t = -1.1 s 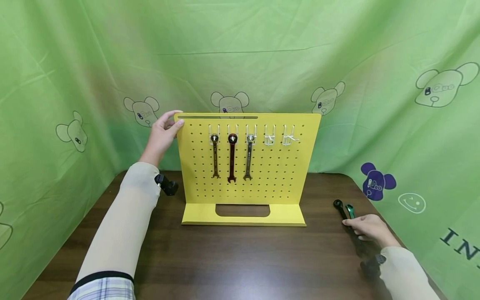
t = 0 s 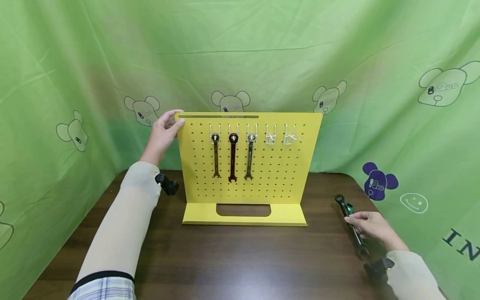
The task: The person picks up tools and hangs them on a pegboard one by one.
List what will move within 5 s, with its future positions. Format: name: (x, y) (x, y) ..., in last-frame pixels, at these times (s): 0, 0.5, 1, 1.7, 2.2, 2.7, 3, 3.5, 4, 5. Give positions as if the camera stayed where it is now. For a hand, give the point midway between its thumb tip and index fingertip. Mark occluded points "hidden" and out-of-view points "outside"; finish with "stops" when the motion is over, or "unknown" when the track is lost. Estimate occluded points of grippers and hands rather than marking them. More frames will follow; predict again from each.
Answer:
black combination wrench: (351, 225) (345, 216) (332, 206) (302, 184) (285, 172) (278, 170) (274, 168) (270, 164) stops
right hand: (359, 221) (353, 210) (342, 199) (313, 179) (296, 168) (291, 166) (287, 166) (282, 163) (283, 164) (316, 183)

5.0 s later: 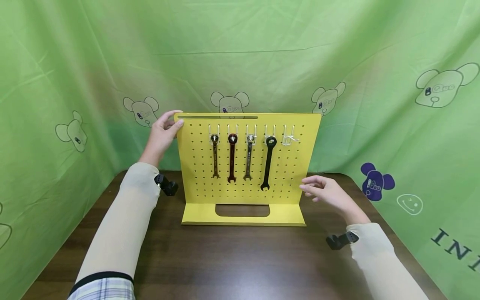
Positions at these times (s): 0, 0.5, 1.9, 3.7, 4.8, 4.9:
green combination wrench: (354, 227) (354, 227) (354, 227) (358, 226) (333, 195) (331, 191)
right hand: (314, 184) (340, 199) (363, 226) (366, 221) (342, 192) (340, 189)

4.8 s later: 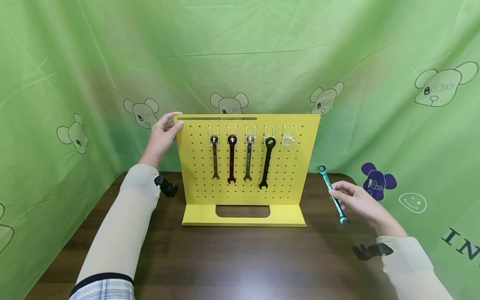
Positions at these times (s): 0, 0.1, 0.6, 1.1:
green combination wrench: (333, 195) (331, 191) (318, 176) (308, 168)
right hand: (342, 192) (340, 189) (329, 173) (318, 165)

